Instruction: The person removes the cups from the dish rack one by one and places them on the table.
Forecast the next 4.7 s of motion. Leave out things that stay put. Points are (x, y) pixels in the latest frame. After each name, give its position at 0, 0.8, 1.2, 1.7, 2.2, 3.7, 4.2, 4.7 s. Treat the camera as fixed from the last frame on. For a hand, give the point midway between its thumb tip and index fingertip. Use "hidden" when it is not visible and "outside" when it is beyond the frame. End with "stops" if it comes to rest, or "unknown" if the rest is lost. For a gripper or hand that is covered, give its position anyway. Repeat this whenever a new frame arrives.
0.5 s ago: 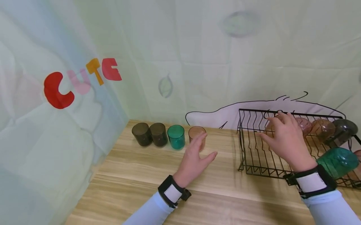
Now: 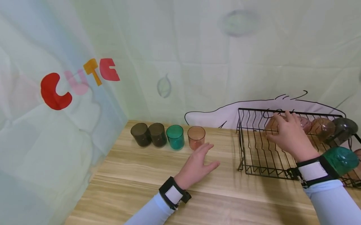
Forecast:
amber transparent cup: (274, 125) (274, 125) (273, 126) (274, 130) (263, 120) (220, 138) stops
right hand: (262, 124) (260, 122) (262, 125) (266, 128) (258, 117) (219, 142) (220, 145) (220, 146)

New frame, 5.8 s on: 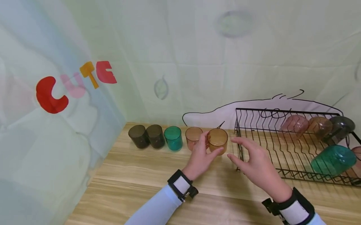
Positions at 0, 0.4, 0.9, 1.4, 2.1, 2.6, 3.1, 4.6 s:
amber transparent cup: (217, 141) (215, 140) (211, 138) (209, 137) (207, 142) stops
teal transparent cup: (333, 161) (333, 161) (333, 161) (333, 161) (333, 161) (333, 161) (333, 161) (326, 163)
left hand: (210, 139) (207, 139) (203, 137) (200, 137) (197, 139) (188, 140) (187, 147) (188, 155)
right hand: (222, 147) (225, 147) (225, 148) (226, 148) (259, 138) (305, 138) (316, 146) (321, 153)

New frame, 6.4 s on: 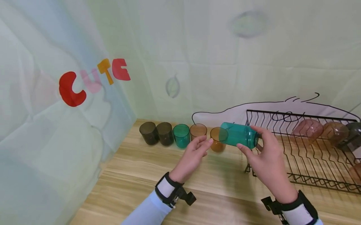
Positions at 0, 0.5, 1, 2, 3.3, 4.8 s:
teal transparent cup: (239, 136) (229, 137) (227, 138) (218, 142) (159, 140) (139, 149)
left hand: (202, 137) (211, 137) (210, 134) (208, 133) (152, 132) (130, 138)
right hand: (238, 136) (230, 139) (227, 142) (218, 153) (242, 146) (257, 144)

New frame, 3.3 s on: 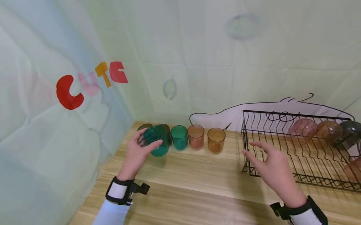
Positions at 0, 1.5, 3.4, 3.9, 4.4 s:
teal transparent cup: (156, 141) (137, 151) stops
left hand: (149, 134) (128, 140) (192, 153) stops
right hand: (239, 146) (253, 144) unknown

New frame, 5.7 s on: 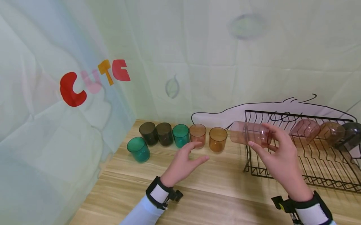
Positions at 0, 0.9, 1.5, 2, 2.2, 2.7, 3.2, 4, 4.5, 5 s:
pink transparent cup: (249, 134) (228, 139) (223, 142) (220, 146) (220, 148) (218, 150) (210, 151) (163, 150) (159, 150) (158, 150)
left hand: (198, 148) (206, 143) (205, 138) (208, 138) (209, 138) (211, 141) (204, 143) (158, 144) (153, 145) (152, 145)
right hand: (249, 133) (227, 145) (222, 150) (214, 151) (212, 152) (210, 154) (214, 153) (229, 147) (229, 149) (229, 150)

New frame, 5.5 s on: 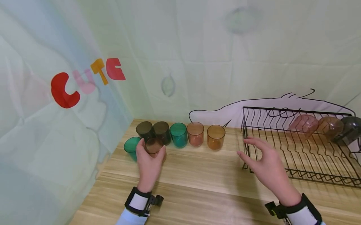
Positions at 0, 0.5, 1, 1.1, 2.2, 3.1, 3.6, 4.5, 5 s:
mauve-pink transparent cup: (303, 126) (303, 126) (303, 126) (303, 126) (299, 124) (300, 127) (283, 125) (257, 133) (244, 138)
left hand: (148, 142) (161, 136) (184, 136) (187, 137) (202, 148) (201, 151) (199, 149) (198, 143) (199, 140)
right hand: (233, 146) (254, 137) (273, 129) (276, 129) (286, 119) (292, 125) (274, 122) (256, 136) (244, 143)

